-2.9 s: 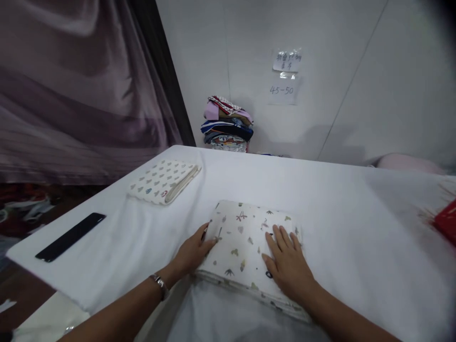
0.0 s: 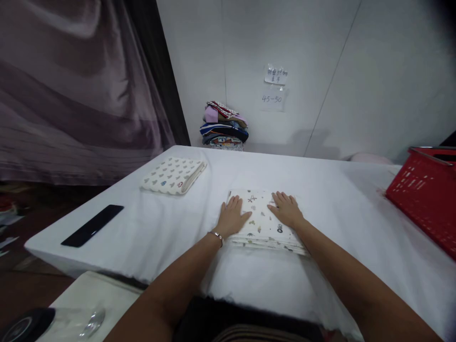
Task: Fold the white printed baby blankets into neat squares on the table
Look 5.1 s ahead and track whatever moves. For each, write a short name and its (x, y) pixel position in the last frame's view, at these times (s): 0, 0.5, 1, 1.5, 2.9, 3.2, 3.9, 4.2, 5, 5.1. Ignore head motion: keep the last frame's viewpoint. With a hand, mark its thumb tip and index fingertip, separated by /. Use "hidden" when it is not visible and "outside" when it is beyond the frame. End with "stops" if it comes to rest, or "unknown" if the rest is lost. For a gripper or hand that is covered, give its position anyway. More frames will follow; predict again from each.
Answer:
left hand: (250, 212)/(242, 199) (242, 225)/(243, 215) (250, 242)/(253, 236) (250, 241)/(251, 239) (245, 241)/(248, 238) (263, 249)/(264, 229) (258, 230)/(255, 214) (249, 229)/(246, 215) (246, 210)/(237, 198) unknown
right hand: (269, 204)/(272, 194) (275, 229)/(273, 216) (284, 245)/(275, 239) (285, 249)/(278, 242) (303, 253)/(294, 247) (301, 248)/(295, 243) (282, 216)/(285, 202) (282, 212)/(289, 201) (278, 205)/(284, 196) (278, 204)/(283, 195)

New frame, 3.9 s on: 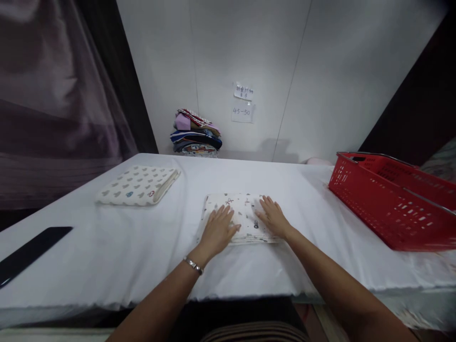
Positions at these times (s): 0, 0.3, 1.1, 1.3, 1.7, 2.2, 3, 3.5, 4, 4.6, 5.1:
left hand: (237, 229)/(234, 216) (229, 231)/(226, 219) (225, 213)/(215, 204) unknown
right hand: (257, 214)/(259, 202) (257, 211)/(263, 201) (253, 206)/(258, 197) (253, 205)/(257, 196) (270, 221)/(277, 208) (271, 221)/(277, 212) (278, 224)/(281, 216) (286, 239)/(287, 219) (284, 241)/(285, 225) (285, 236)/(285, 224) (284, 237)/(285, 224)

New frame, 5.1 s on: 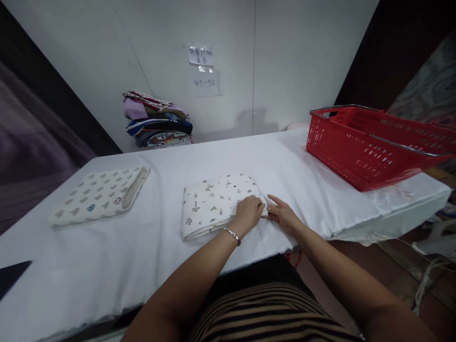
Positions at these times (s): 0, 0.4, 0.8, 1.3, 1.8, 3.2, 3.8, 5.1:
left hand: (262, 204)/(261, 208) (264, 209)/(263, 210) (263, 208)/(261, 211) (261, 208)/(261, 208) (262, 207)/(262, 209) (263, 207)/(263, 212) (259, 210)/(263, 206) (233, 214)/(238, 211)
right hand: (266, 208)/(267, 195) (266, 210)/(266, 194) (268, 213)/(266, 191) (267, 211)/(268, 209) (268, 210)/(267, 211) (266, 212)/(262, 211) (271, 204)/(270, 206) (264, 205)/(267, 208)

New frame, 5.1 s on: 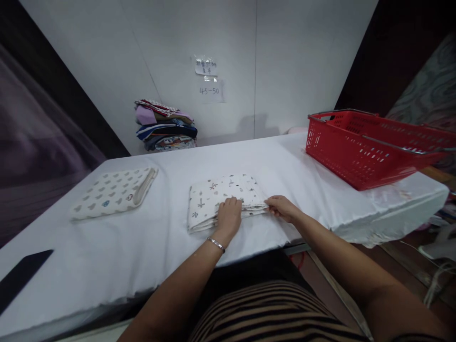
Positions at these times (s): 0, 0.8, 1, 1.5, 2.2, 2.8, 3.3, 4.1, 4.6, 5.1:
left hand: (235, 209)/(240, 207) (208, 219)/(218, 210) (205, 220)/(214, 212) (198, 222)/(204, 213) (197, 226)/(200, 217) (196, 225)/(197, 222) (226, 218)/(224, 206) (215, 209)/(209, 201) (211, 205)/(206, 198) (199, 193)/(191, 197)
right hand: (265, 202)/(268, 205) (265, 207)/(267, 207) (263, 208)/(266, 207) (263, 208)/(266, 205) (264, 208)/(266, 206) (263, 208)/(266, 209) (244, 207)/(243, 191) (234, 198)/(239, 184) (239, 190)/(243, 180) unknown

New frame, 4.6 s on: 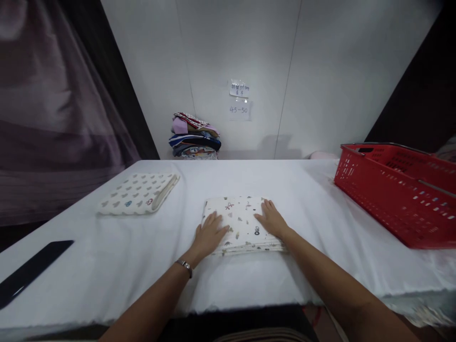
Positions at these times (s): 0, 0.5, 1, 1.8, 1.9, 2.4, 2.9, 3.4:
folded white blanket with small animal print: (240, 223) (240, 225) (255, 204) stops
left hand: (225, 226)/(221, 216) (214, 209)/(205, 212) (230, 192)/(223, 192) (226, 222)/(228, 218) (224, 222)/(227, 220) (233, 222)/(235, 216) (241, 222)/(242, 223) (248, 216)/(245, 207)

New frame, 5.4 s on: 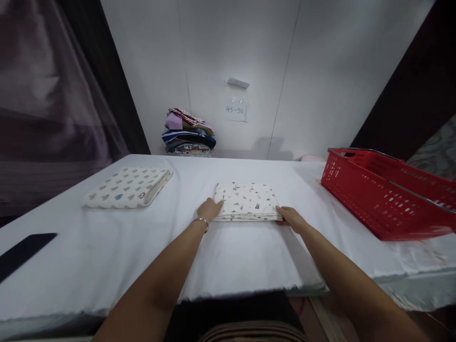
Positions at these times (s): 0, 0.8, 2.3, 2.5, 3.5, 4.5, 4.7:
folded white blanket with small animal print: (247, 200) (240, 207) (238, 207) (237, 206) (240, 210) (247, 219) (247, 219)
left hand: (222, 201)/(213, 203) (237, 216)/(236, 210) (258, 224)/(262, 217) (258, 225)/(263, 222) (234, 230)/(244, 215) (235, 225)/(232, 214) (237, 222)/(229, 209)

